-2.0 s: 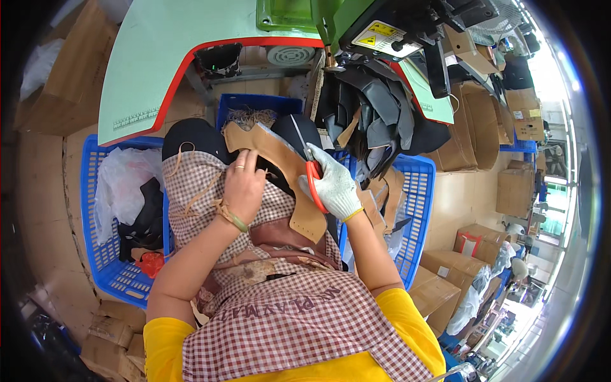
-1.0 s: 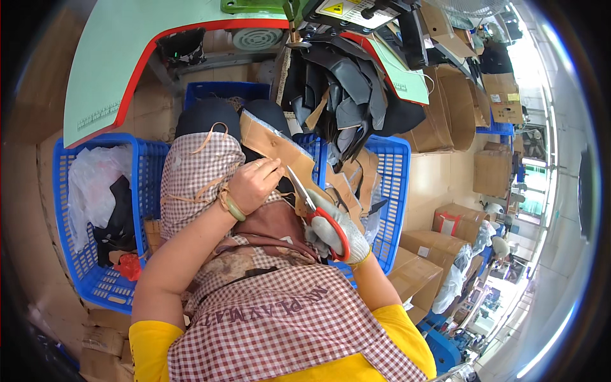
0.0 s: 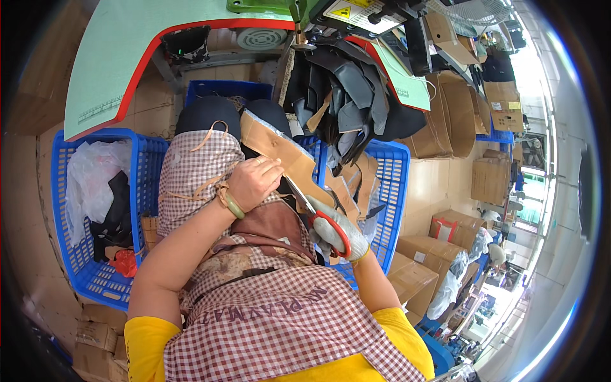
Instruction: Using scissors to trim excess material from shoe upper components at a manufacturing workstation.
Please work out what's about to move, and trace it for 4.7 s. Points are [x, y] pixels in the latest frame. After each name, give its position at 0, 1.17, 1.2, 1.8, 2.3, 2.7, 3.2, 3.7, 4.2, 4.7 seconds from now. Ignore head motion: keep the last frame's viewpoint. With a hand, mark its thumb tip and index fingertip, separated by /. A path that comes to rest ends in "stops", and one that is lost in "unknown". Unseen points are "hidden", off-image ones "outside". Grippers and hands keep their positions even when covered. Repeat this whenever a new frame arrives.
red-handled scissors: [314, 213] [308, 209] [308, 209] [305, 210] [306, 211] [304, 204] [302, 197] [298, 191] [296, 189] [295, 187]
tan and black shoe upper: [292, 160] [290, 160] [289, 160] [286, 162] [286, 163] [285, 161] [283, 158] [280, 156] stops
left hand: [278, 178]/[279, 170] [276, 178]/[278, 168] [276, 178]/[277, 168] [275, 181]/[272, 181] [278, 180]/[275, 192] [277, 182]/[276, 195] [279, 186]/[274, 200] [272, 192]/[264, 198] [270, 194]/[263, 201] [267, 199]/[262, 204]
right hand: [319, 222]/[304, 204] [318, 210]/[300, 195] [317, 210]/[300, 195] [309, 217]/[297, 198] [303, 220]/[297, 201] [304, 206]/[294, 196] [308, 191]/[293, 190] [304, 184]/[288, 184] unknown

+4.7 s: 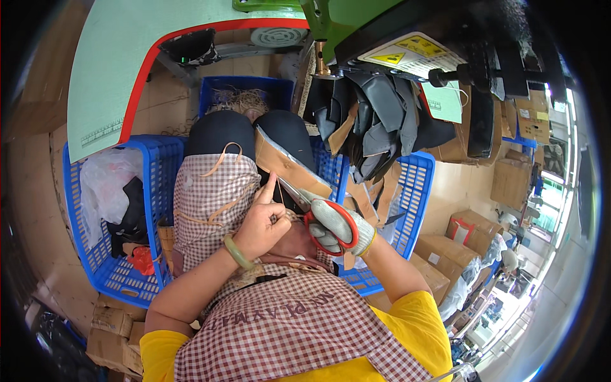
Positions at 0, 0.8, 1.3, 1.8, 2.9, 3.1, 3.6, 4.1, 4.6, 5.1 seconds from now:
red-handled scissors: [313, 207] [310, 202] [307, 197] [310, 196] [302, 193] [303, 193] [302, 192] [352, 178] [421, 233] [420, 245]
tan and black shoe upper: [297, 171] [295, 169] [294, 168] [299, 167] [300, 171] [301, 169] [301, 168] [306, 178] [413, 165] hidden
tan and black shoe upper: hidden hidden hidden hidden hidden hidden hidden [133, 216] [133, 216] [147, 207]
left hand: [284, 219]/[279, 223] [280, 229]/[271, 235] [281, 233]/[270, 239] [283, 242]/[272, 248] [282, 249]/[269, 256] unknown
right hand: [318, 204]/[302, 196] [316, 201]/[298, 193] [309, 198]/[295, 195] [316, 196]/[301, 191] [309, 194]/[292, 189] [304, 199]/[292, 184] [297, 206]/[288, 179] [337, 186]/[359, 152] [407, 226]/[410, 208] [410, 237]/[416, 237]

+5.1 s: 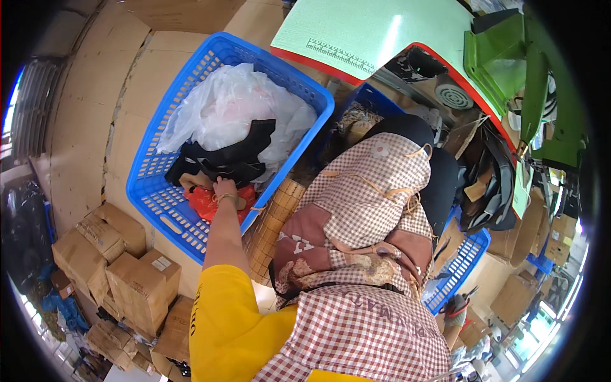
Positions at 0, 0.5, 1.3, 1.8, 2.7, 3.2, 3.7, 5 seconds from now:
red-handled scissors: [461, 304] [479, 232] [455, 198] [481, 256] [447, 256] [441, 256] [442, 253] [446, 248]
tan and black shoe upper: [234, 156] [284, 121] [426, 197] [434, 208] [441, 209] stops
left hand: [232, 188]/[231, 182] [296, 174]/[303, 157] [420, 204]/[429, 197] [428, 218]/[434, 212] [430, 217]/[436, 212] [430, 217]/[436, 212] [431, 218]/[436, 213] [433, 222]/[430, 226]
right hand: [458, 294]/[461, 296] [464, 238]/[461, 237] [442, 206]/[455, 187] [474, 262]/[479, 234] [455, 264]/[440, 242] [451, 259]/[436, 242] [449, 255]/[437, 238] [449, 249]/[440, 236]

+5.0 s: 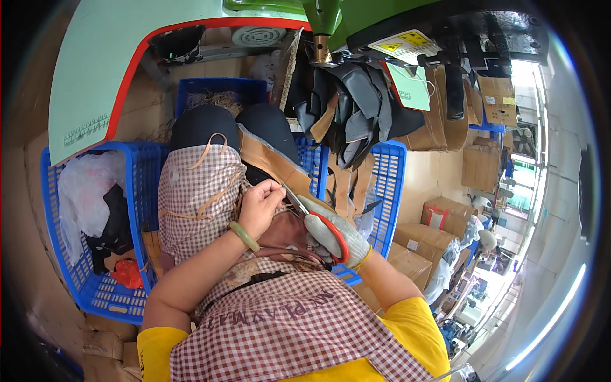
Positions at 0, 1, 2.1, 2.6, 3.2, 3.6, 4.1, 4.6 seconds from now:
red-handled scissors: [309, 214] [303, 201] [297, 187] [299, 182] [299, 174] [298, 171] [292, 187] [330, 173]
tan and black shoe upper: [285, 169] [280, 164] [277, 158] [286, 157] [285, 155] [283, 155] [288, 154] [295, 157]
left hand: [284, 189]/[284, 195] [279, 201]/[276, 201] [270, 218]/[269, 221] [283, 231]/[282, 235] [289, 244]/[287, 249] [288, 244]/[286, 252] [302, 276]/[299, 280] [294, 227]/[289, 225]
right hand: [306, 218]/[301, 200] [309, 196]/[295, 194] [300, 181]/[283, 189] [302, 181]/[285, 178] [302, 183]/[285, 165] [299, 183]/[283, 163] [291, 203]/[284, 172] [319, 181]/[331, 148]

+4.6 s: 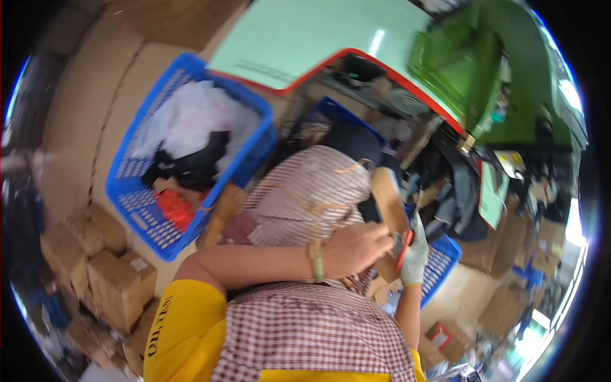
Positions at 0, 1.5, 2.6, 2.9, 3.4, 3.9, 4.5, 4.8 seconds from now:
red-handled scissors: [409, 235] [401, 219] [427, 255] [388, 268] [388, 265] [385, 263] stops
tan and black shoe upper: [196, 164] [341, 182] [383, 217] [388, 219] [387, 218] stops
left hand: [378, 253]/[376, 248] [341, 212]/[342, 209] [368, 228]/[376, 221] [372, 226]/[376, 221] [371, 226]/[375, 221] [369, 227]/[373, 222] [378, 232]/[369, 233] [373, 231]/[367, 234]
right hand: [398, 236]/[419, 216] [383, 235]/[391, 208] [409, 255]/[427, 234] [393, 280]/[382, 258] [396, 272]/[380, 256] [393, 268]/[378, 252] [390, 265]/[380, 248] [387, 264]/[379, 249]

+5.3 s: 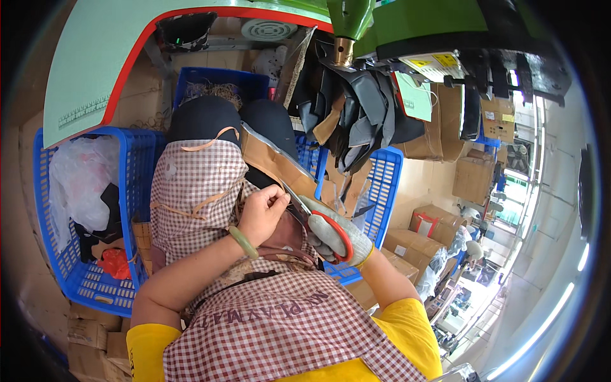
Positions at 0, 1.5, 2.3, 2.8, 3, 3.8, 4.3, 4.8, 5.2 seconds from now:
red-handled scissors: [311, 213] [298, 199] [292, 187] [299, 184] [298, 180] [361, 168] [390, 210] [400, 241] [401, 211]
tan and black shoe upper: [288, 171] [281, 165] [281, 160] [288, 160] [287, 158] [300, 171] [357, 155] hidden hidden
tan and black shoe upper: [110, 215] [110, 215] [110, 215] [110, 215] [110, 215] [110, 215] [110, 215] [123, 217] [120, 214]
left hand: [288, 197]/[285, 205] [275, 213]/[273, 216] [277, 229]/[277, 233] [294, 248]/[294, 251] [314, 289]/[310, 291] [276, 234]/[274, 232] [133, 216]/[134, 236] [125, 237]/[121, 226] [125, 228]/[122, 227]
right hand: [313, 220]/[302, 204] [304, 195]/[287, 192] [297, 185]/[278, 185] [306, 183]/[286, 181] [296, 193]/[281, 174] [338, 178]/[350, 144] [372, 203]/[376, 185] [390, 229]/[392, 228] [391, 204]/[394, 195]

